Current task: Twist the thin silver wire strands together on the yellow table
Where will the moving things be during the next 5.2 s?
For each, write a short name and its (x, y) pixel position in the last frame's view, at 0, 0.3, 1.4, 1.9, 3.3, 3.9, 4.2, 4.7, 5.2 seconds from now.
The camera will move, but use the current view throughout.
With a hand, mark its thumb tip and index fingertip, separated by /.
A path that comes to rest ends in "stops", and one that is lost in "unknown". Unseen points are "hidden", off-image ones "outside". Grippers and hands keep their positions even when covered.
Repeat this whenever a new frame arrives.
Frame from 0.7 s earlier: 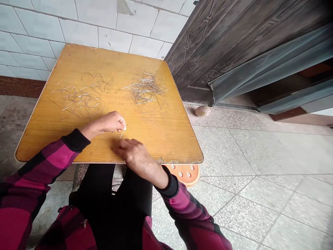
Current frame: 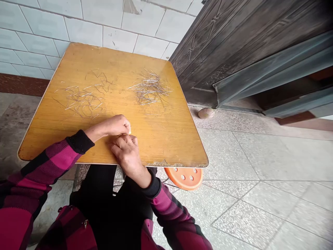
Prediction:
thin bent silver wire: (128, 135) (127, 135) (126, 126) (130, 128) (131, 132) stops
left hand: (125, 132)/(126, 136) (125, 131)/(122, 134) (119, 134)/(109, 139) (122, 137)/(113, 142) (121, 138)/(112, 143) (124, 119)/(125, 126) (124, 121)/(125, 128) (120, 118)/(119, 120) (126, 140)/(128, 127)
right hand: (111, 146)/(106, 144) (113, 148)/(109, 146) (137, 141)/(135, 139) (125, 140)/(120, 139) (139, 124)/(138, 126) (133, 126)/(131, 127) (136, 132)/(132, 128) (133, 123)/(132, 125) (134, 122)/(133, 123)

